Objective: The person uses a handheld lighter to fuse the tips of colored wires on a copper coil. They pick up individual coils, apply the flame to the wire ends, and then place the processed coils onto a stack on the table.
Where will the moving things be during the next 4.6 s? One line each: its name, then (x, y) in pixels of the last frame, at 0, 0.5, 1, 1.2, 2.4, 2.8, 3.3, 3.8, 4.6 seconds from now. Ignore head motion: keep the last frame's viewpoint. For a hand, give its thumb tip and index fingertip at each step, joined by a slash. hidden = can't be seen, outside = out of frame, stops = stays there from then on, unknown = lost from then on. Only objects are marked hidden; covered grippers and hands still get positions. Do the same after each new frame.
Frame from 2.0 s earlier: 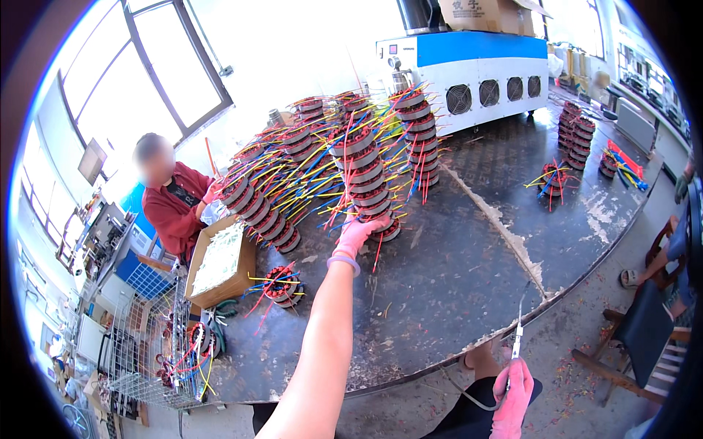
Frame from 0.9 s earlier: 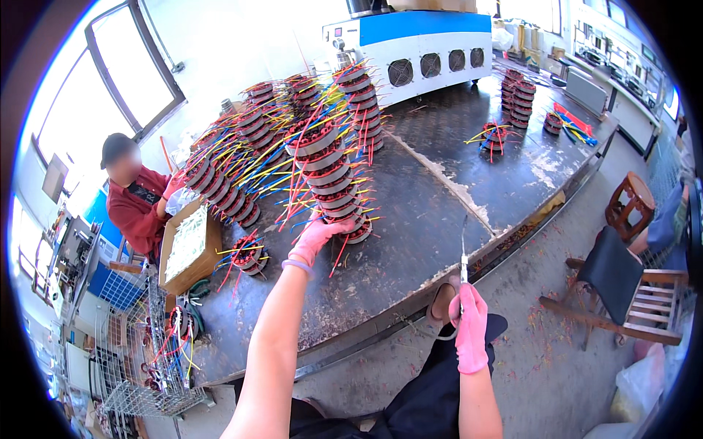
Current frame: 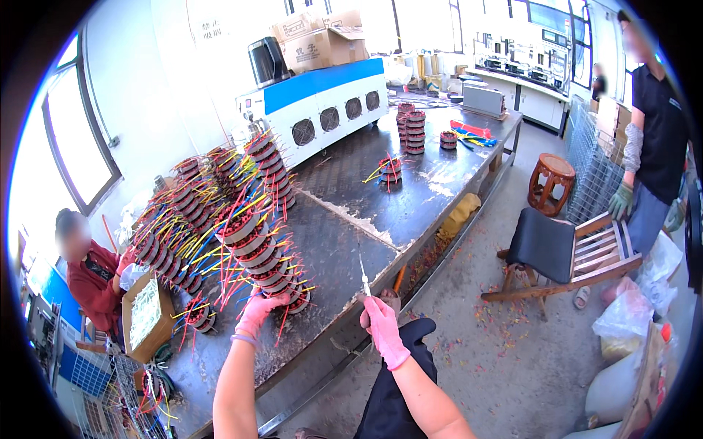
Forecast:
white handheld gas torch: (366, 285) (360, 286) (363, 288) (367, 285) (307, 406) (305, 407) (305, 418) (301, 421) (300, 421)
red coil with colored wires: (241, 228) (241, 225) (237, 229) (237, 226) (229, 376) (227, 377) (227, 378) (226, 379) hidden
left hand: (287, 298)/(275, 273) (286, 315)/(257, 290) (245, 233)/(221, 194) (246, 231)/(227, 198) (254, 386)/(221, 353) (252, 387)/(227, 351) (239, 397)/(219, 357) (237, 398)/(217, 360) unknown
right hand: (365, 295)/(357, 297) (361, 297)/(352, 301) (365, 298)/(354, 299) (369, 297)/(356, 297) (316, 420)/(315, 421) (315, 421)/(312, 423) (315, 430)/(312, 431) (309, 434)/(306, 435) (309, 434)/(307, 435)

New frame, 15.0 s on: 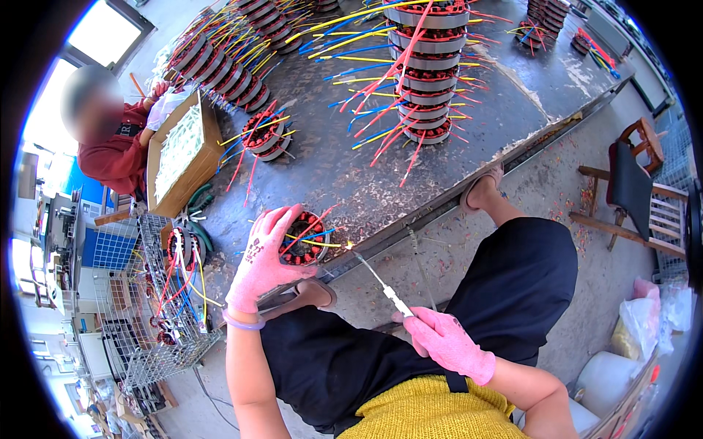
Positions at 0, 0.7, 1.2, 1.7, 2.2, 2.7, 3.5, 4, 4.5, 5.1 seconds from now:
right hand: (408, 320)/(404, 331) (408, 320)/(399, 324) (411, 320)/(398, 321) stops

